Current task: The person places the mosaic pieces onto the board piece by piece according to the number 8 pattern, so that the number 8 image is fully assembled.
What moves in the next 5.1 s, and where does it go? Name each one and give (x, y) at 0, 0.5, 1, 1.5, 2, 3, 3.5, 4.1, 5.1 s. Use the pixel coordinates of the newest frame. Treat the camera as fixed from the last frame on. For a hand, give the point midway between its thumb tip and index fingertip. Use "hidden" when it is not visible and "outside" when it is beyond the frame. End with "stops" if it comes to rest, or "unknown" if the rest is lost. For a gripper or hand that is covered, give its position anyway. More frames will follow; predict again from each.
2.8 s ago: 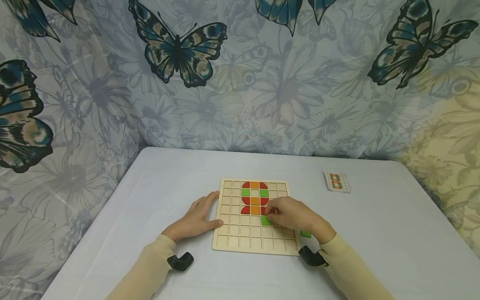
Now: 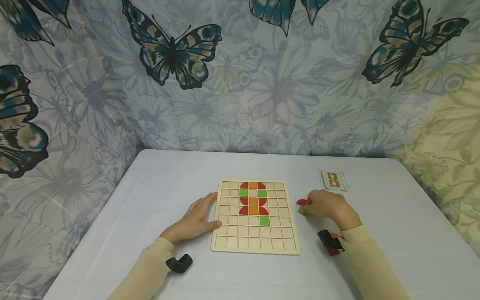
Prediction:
green square tile: (301, 210) (301, 209) (296, 206) (289, 200) (281, 194) (254, 192) (249, 203) (244, 213) (244, 220)
right hand: (313, 212) (312, 215) (305, 210) (298, 201) (291, 194) (264, 195) (258, 203) (253, 212) (252, 218)

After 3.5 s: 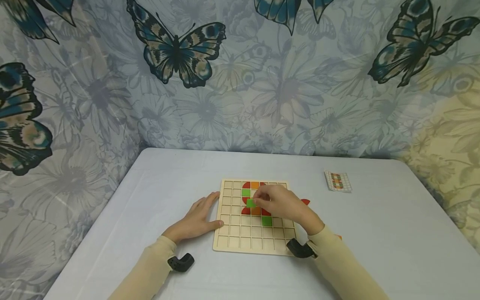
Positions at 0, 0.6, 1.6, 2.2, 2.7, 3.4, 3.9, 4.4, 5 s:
green square tile: (251, 203) (247, 213) (246, 220) stops
right hand: (260, 204) (255, 212) (255, 218) (253, 218) (257, 212) (285, 194) (301, 197) (310, 201) (311, 208)

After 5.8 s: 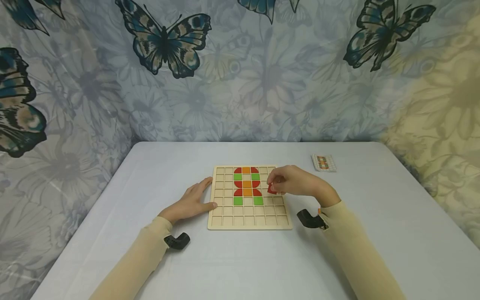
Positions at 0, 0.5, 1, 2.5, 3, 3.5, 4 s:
red quarter-circle tile: (272, 189) (262, 201) (260, 208) (258, 213) (258, 212) (258, 211) (257, 216)
right hand: (277, 187) (270, 200) (267, 206) (264, 213) (262, 210) (265, 214) (263, 220)

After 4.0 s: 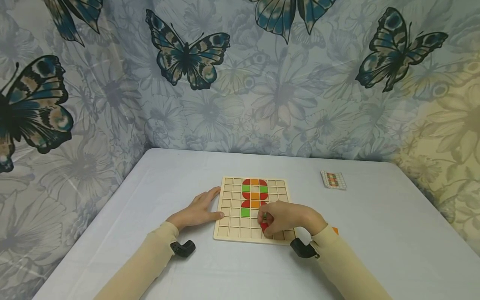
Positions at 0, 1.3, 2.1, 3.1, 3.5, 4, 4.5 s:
orange square tile: (335, 231) (335, 231) (335, 231) (330, 232) (330, 232) (300, 206) (275, 197)
right hand: (270, 231) (277, 211) (323, 203) (338, 235) (337, 234) (309, 208) (285, 198)

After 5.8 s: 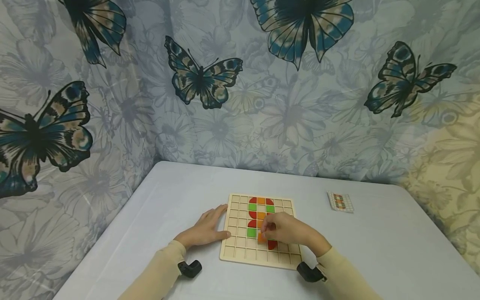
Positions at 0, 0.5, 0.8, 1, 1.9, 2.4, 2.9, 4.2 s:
right hand: (269, 237) (267, 243) (266, 242) (267, 237) (312, 239) (337, 249) (343, 263) (339, 267)

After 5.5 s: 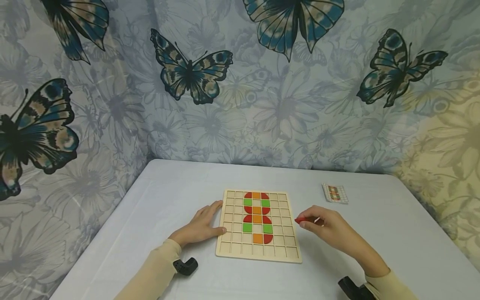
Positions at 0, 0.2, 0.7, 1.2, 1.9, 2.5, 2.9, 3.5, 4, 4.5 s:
red quarter-circle tile: (300, 220) (295, 216) (282, 212) (264, 208) (252, 210) (249, 218) (249, 231) (248, 237) stops
right hand: (306, 223) (302, 219) (291, 213) (273, 208) (262, 210) (258, 220) (254, 234) (254, 244) stops

